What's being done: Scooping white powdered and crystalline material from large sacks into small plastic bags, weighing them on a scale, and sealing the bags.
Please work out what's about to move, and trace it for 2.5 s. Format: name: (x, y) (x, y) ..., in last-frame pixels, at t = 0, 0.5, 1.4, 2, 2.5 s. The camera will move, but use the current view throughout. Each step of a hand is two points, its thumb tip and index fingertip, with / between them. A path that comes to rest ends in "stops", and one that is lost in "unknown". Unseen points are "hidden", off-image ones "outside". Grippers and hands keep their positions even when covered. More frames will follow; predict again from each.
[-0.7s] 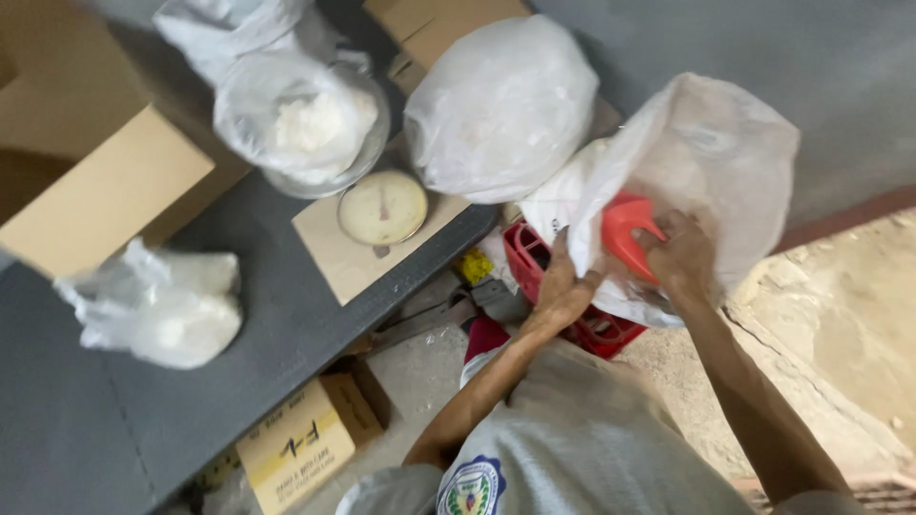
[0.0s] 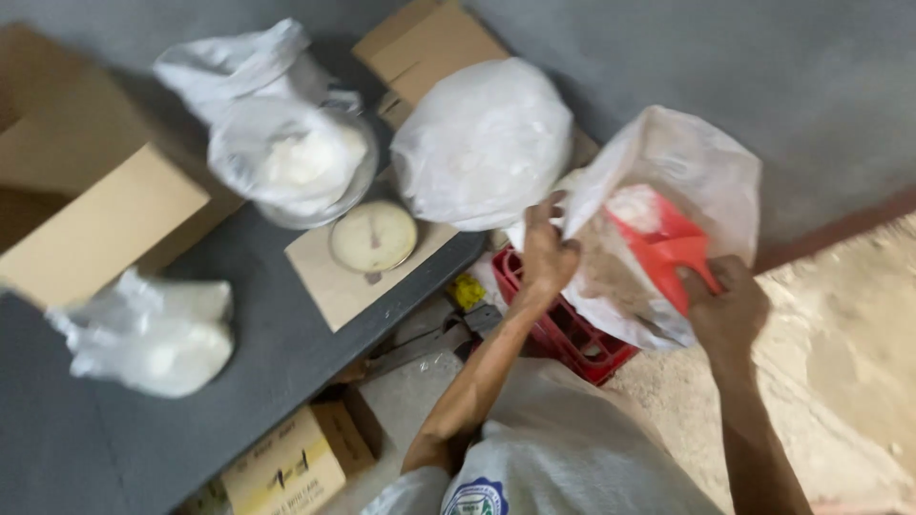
red plastic scoop: (664, 246) (623, 192) (267, 157) (248, 153) (232, 136)
left hand: (571, 245)/(559, 193) (543, 248)/(532, 213) (252, 192)/(233, 179) (246, 182)/(249, 168) (245, 185)/(248, 166)
right hand: (684, 270)/(706, 270) (656, 212)/(675, 200) (289, 156)/(287, 130) (251, 137)/(261, 141) (233, 112)/(218, 100)

